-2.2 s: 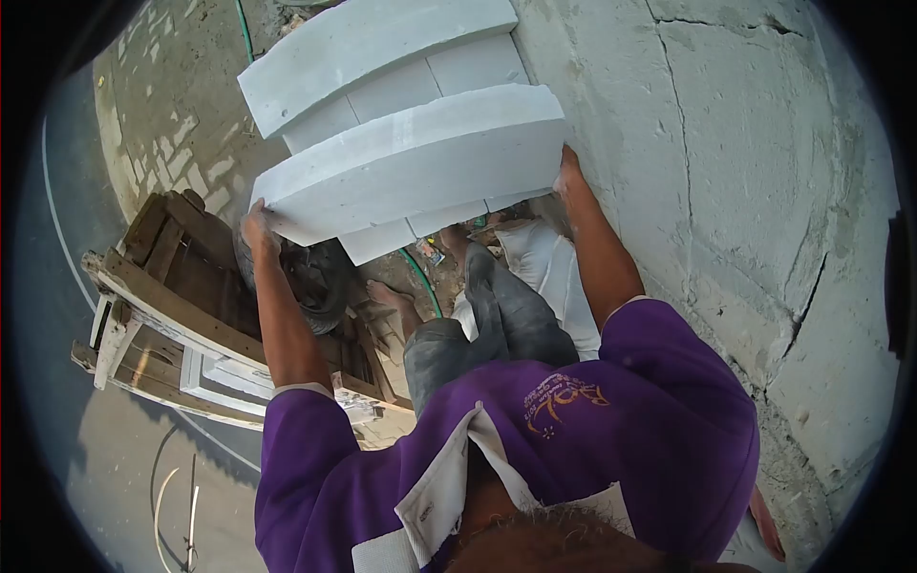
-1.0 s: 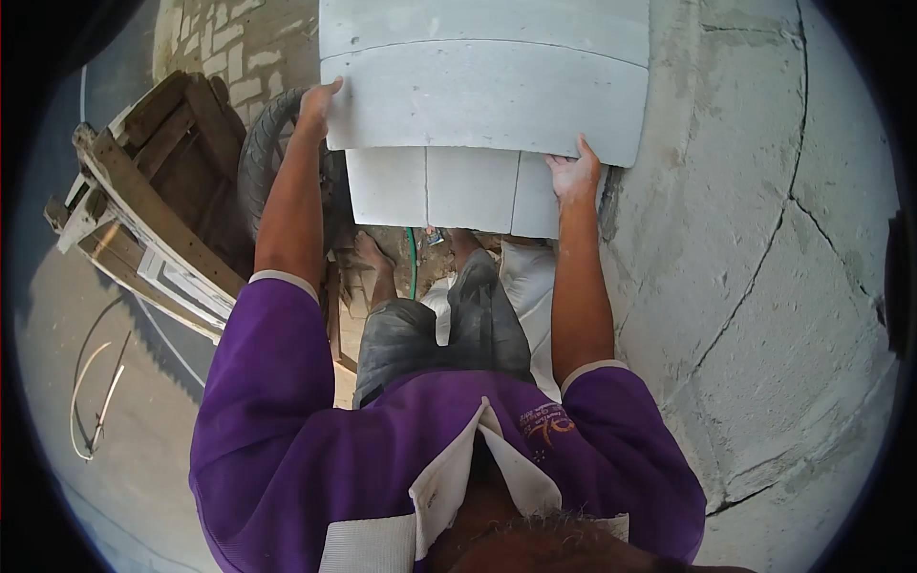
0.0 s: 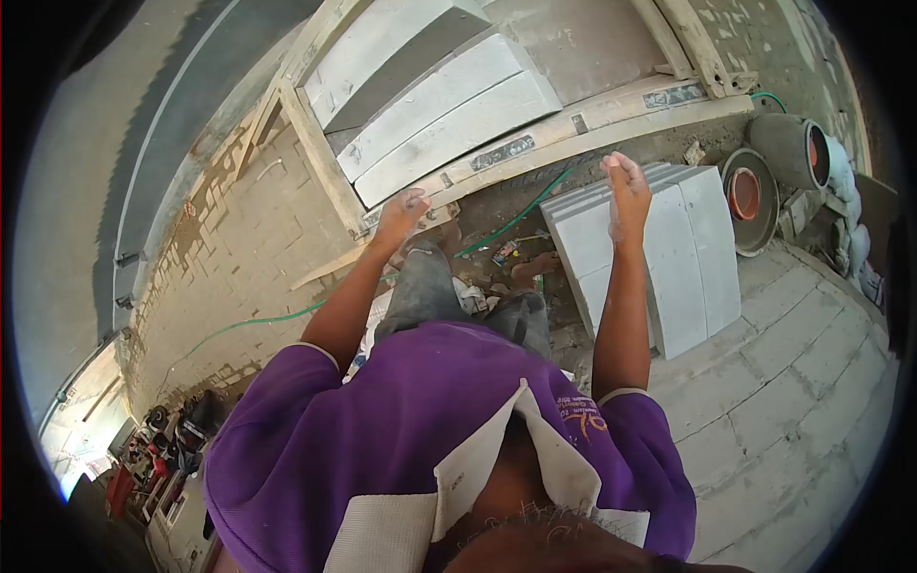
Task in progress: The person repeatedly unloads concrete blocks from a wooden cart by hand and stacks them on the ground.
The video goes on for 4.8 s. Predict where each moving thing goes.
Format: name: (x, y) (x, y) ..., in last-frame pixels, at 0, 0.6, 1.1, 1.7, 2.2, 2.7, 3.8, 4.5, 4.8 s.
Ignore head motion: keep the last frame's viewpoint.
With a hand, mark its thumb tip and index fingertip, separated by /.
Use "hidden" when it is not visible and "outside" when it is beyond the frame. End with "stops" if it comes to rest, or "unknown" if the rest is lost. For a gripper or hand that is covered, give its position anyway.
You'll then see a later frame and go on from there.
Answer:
white concrete block: (430, 105) (430, 105) (430, 105) (431, 121) (420, 116) (404, 132) (460, 207) (474, 214) (464, 208)
left hand: (428, 205)/(421, 196) (338, 256)/(338, 258) (343, 186)/(344, 190) (351, 297)/(356, 303) (341, 246)/(351, 252) (334, 142)/(370, 159) (404, 154)/(411, 170) (434, 185)/(409, 194) (320, 147)/(348, 148)
right hand: (614, 162)/(613, 157) outside (535, 33)/(544, 44) (531, 47)/(534, 51) (518, 42)/(522, 48) (459, 47)/(475, 49) (603, 264)/(602, 254) (603, 268)/(580, 259) (598, 266)/(582, 262)

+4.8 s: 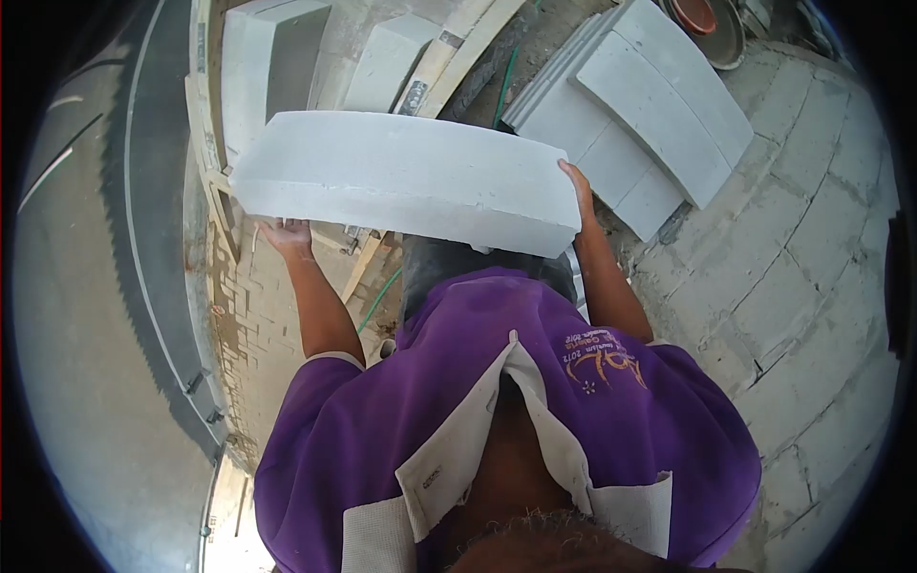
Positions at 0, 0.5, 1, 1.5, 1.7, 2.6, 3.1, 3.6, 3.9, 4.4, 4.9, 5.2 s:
white concrete block: (408, 179) (417, 185) (510, 231) (572, 197) (583, 174) (607, 170) (619, 161) (604, 151) stops
white concrete block: (384, 69) (384, 69) (384, 69) (384, 69) (384, 69) (384, 69) (384, 69) (384, 69) (384, 69) (384, 69) (310, 138) (319, 148)
left hand: (255, 217)/(282, 197) (258, 188)/(276, 179) (339, 215)/(353, 210) (497, 112)/(503, 118) (508, 103)/(511, 116) (563, 98)/(530, 105) (575, 106)/(543, 101) (401, 231)/(398, 231) (346, 251)/(349, 249) (361, 326)/(371, 328) (305, 244)/(311, 244) (345, 295)/(351, 295)
right hand: (563, 161)/(547, 163) (575, 173)/(557, 177) (653, 241)/(646, 241) (672, 236)/(662, 237) (684, 222)/(672, 230) (658, 209)/(644, 210) (615, 210)/(610, 223) (525, 68)/(526, 67) (381, 24)/(404, 6) (358, 30)/(404, 22) (311, 86)/(310, 51) (342, 154)/(299, 149)

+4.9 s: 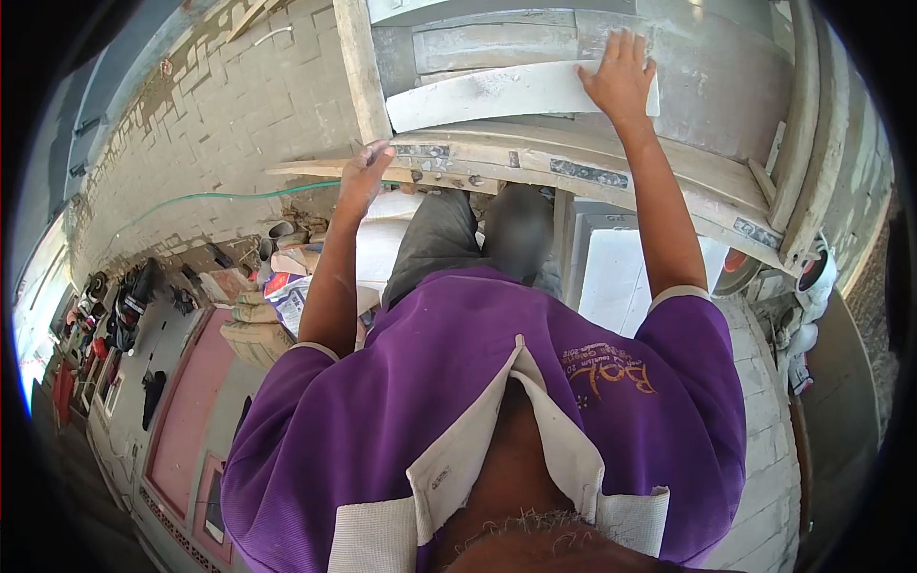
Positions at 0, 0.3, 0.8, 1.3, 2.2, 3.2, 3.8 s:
white concrete block: (519, 90) (510, 91) (501, 89) (515, 92) (599, 336) (622, 324) (618, 326)
left hand: (391, 155)/(386, 150) (367, 224)/(362, 221) (380, 297)/(385, 298) (336, 182)/(365, 175) (629, 314)/(644, 322) (658, 336)/(653, 316) (652, 342)/(655, 315)
right hand: (585, 71)/(622, 54) (509, 124)/(482, 68) (514, 108)/(477, 65) (521, 148)/(495, 66) (577, 423)/(629, 409) (623, 364)/(627, 368) (557, 380)/(544, 377)

